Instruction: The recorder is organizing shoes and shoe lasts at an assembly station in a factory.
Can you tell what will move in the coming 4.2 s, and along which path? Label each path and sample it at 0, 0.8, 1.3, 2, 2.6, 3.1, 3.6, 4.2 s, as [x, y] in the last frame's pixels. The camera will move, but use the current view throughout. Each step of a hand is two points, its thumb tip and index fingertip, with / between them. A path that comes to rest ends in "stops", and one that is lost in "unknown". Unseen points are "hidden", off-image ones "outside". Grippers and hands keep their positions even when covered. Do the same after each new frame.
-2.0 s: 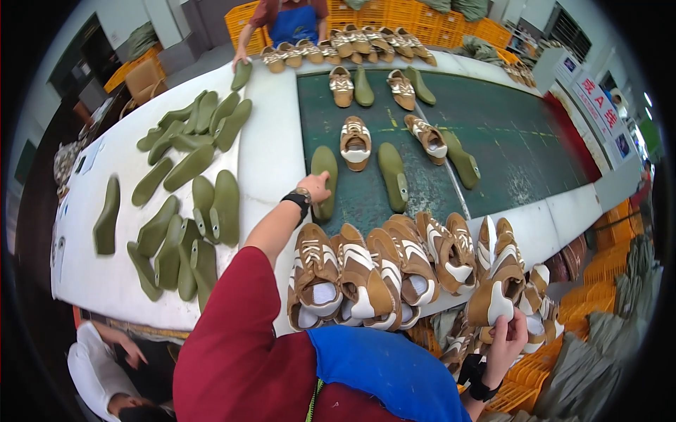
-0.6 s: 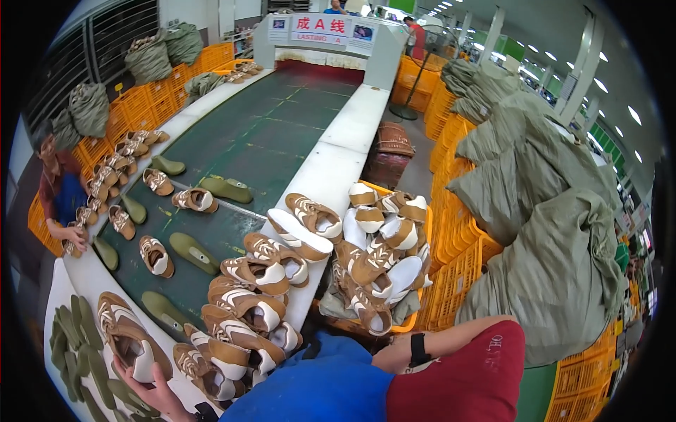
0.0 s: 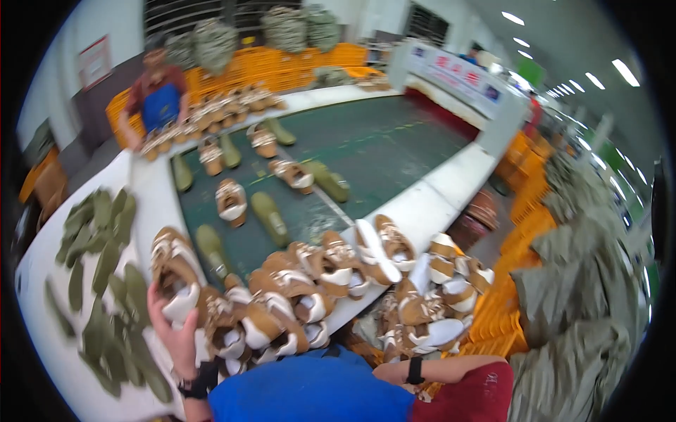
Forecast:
green shoe last: [213, 253] [213, 253] [213, 253] [213, 253] [213, 253] [213, 253] [234, 239] [241, 243]
brown and white sneaker: [176, 274] [187, 257] [191, 213] [201, 217] [203, 217] [201, 219] [212, 215] [212, 215]
left hand: [192, 314]/[170, 300] [192, 255]/[182, 247] [195, 221]/[185, 210] [207, 233]/[201, 230] [213, 236]/[203, 230] [211, 238]/[201, 233] [233, 250]/[245, 243] [220, 241]/[231, 226]
right hand: [377, 396]/[374, 389] [375, 357]/[372, 353] [374, 405]/[376, 401] [389, 413]/[393, 411] [385, 401]/[390, 402] [384, 402]/[389, 402] [385, 407]/[391, 406] [398, 380]/[400, 379]

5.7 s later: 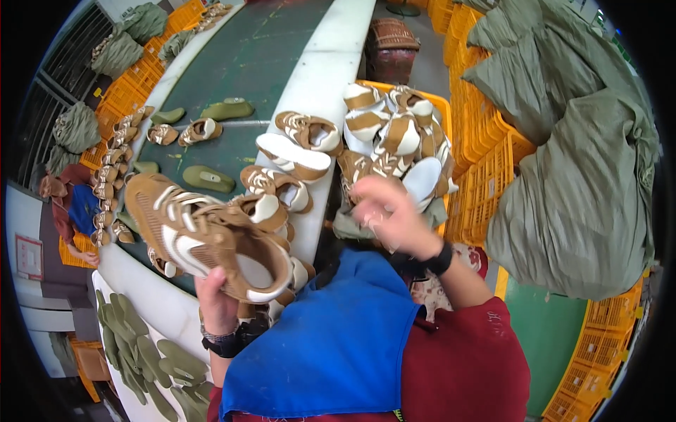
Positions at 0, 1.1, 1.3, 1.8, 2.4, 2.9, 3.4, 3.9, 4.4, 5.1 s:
bunch of brown and white sneakers: [209, 234] [220, 245] [221, 241] [216, 243] [192, 263] [198, 244] [222, 248] [186, 265] [182, 259] [189, 246]
brown and white sneaker: hidden [382, 190] [350, 176] [266, 294] [214, 242] hidden hidden hidden hidden hidden
brown and white sneaker: hidden hidden hidden [359, 204] [384, 200] [194, 259] [212, 252] [186, 268] [188, 255] [196, 233]
brown and white sneaker: hidden hidden hidden hidden hidden hidden hidden [447, 170] [442, 154] [449, 128]
left hand: [217, 269]/[212, 238] [205, 274]/[212, 248] [226, 270]/[218, 241] [241, 294]/[209, 254] [171, 286]/[178, 269] [198, 274]/[176, 251] [228, 288]/[205, 259] [175, 291]/[175, 271] [172, 286]/[174, 266] [174, 269]/[180, 253]
right hand: [369, 215]/[363, 196] [403, 200]/[379, 219] [363, 208]/[347, 197] [278, 275]/[252, 226] [396, 230]/[397, 223] [291, 315]/[272, 290] [282, 334]/[262, 326] [424, 205]/[435, 193] [449, 181]/[454, 178] [475, 153]/[464, 146]

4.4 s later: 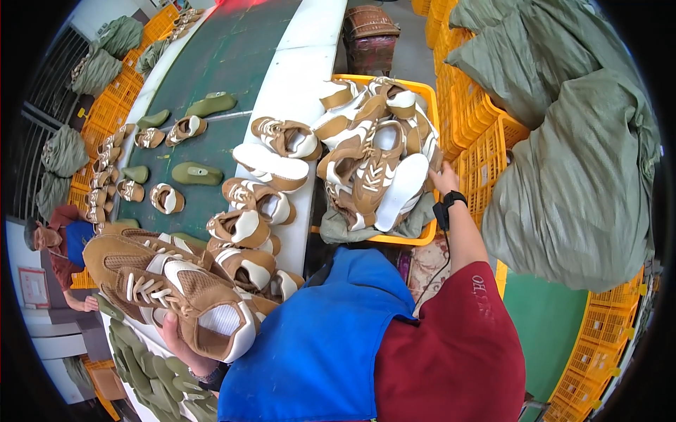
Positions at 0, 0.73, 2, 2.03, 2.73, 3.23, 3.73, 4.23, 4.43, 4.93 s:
bunch of brown and white sneakers: [171, 290] [175, 278] [182, 272] [181, 271] [152, 332] [158, 350] [138, 319] [144, 286] [148, 283] [153, 313]
brown and white sneaker: [171, 295] [173, 275] [172, 260] [169, 260] hidden hidden hidden hidden hidden hidden
brown and white sneaker: [427, 142] [430, 119] [376, 39] [369, 34] [152, 320] hidden hidden hidden hidden hidden
brown and white sneaker: hidden hidden hidden hidden hidden [402, 109] [402, 109] [405, 126] [411, 125] [426, 51]
left hand: [166, 319]/[165, 297] [165, 303]/[168, 285] [177, 303]/[168, 285] [176, 301]/[167, 283] [168, 360]/[150, 355] [155, 348]/[129, 338] [123, 316]/[124, 294] [147, 264]/[153, 241] [159, 259]/[166, 236] [200, 299]/[206, 272]
right hand: [437, 170]/[442, 167] [459, 143]/[447, 135] [396, 98]/[405, 88] [392, 97]/[403, 88] [238, 323]/[198, 339] [207, 350]/[198, 351] [405, 83]/[399, 74] [418, 143]/[425, 130] [425, 131]/[436, 126] [446, 83]/[435, 78]

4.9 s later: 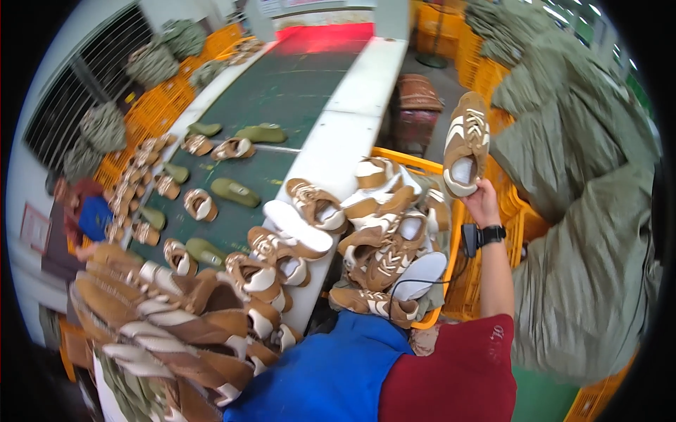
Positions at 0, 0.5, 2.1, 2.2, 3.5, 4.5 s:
bunch of brown and white sneakers: [164, 327] [186, 343] [128, 316] [127, 314] hidden hidden
brown and white sneaker: [466, 145] [206, 284] hidden hidden hidden hidden
left hand: [210, 330]/[222, 310] [207, 419]/[201, 400] [149, 319]/[125, 302] [149, 321]/[125, 302] [389, 379]/[392, 366] [417, 363]/[409, 355]
right hand: [478, 181]/[469, 174] [252, 294]/[217, 283] [411, 276]/[410, 276] [411, 277]/[411, 277] [459, 392]/[448, 399] [470, 386]/[461, 396]

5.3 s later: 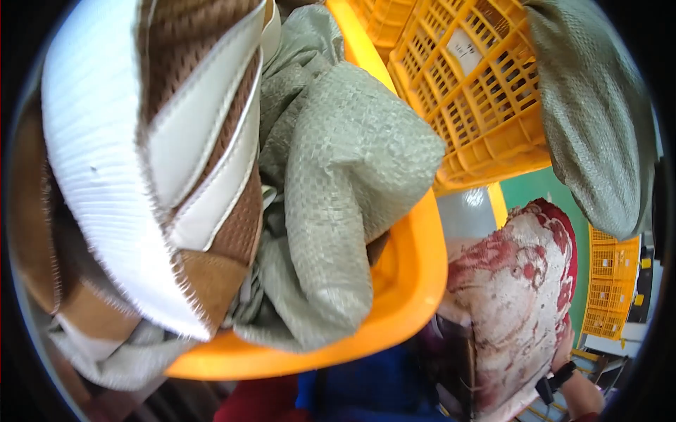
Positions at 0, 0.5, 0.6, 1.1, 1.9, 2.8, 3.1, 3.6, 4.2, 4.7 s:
left hand: [330, 320]/[328, 314] [290, 320]/[273, 307] [288, 338]/[270, 324] unknown
right hand: [570, 321]/[564, 313] [544, 309]/[552, 296] [541, 302]/[544, 293] unknown

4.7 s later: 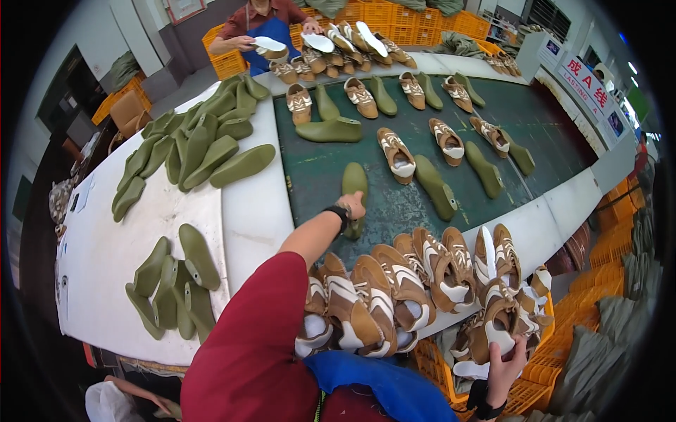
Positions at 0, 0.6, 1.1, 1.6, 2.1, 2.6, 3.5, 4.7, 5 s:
brown and white sneaker: [499, 322] [501, 310] [523, 304] [518, 302] [509, 300] [377, 171] [351, 167] stops
green shoe last: [354, 198] [361, 193] [371, 190] stops
green shoe last: [328, 131] [328, 131] [333, 130] [296, 143] [288, 125] stops
green shoe last: [199, 256] [199, 256] [199, 256] [199, 256] [199, 256] [199, 256] [199, 256] [212, 241] [243, 253]
brown and white sneaker: hidden hidden hidden hidden hidden [423, 254] [437, 233] [446, 297] [446, 297]
left hand: [358, 205]/[358, 198] [373, 187]/[364, 178] [338, 128]/[341, 110] [298, 127]/[282, 127] [297, 152]/[298, 144] [243, 221]/[244, 200] [217, 300]/[208, 284] [212, 254]/[197, 254] [238, 262]/[223, 259]
right hand: [493, 347]/[508, 342] [500, 340]/[514, 335] [521, 335]/[533, 333] [521, 328]/[532, 322] [514, 326]/[526, 319] [397, 209]/[401, 192] [441, 238]/[441, 216] [461, 363]/[460, 350] [436, 366]/[435, 356]

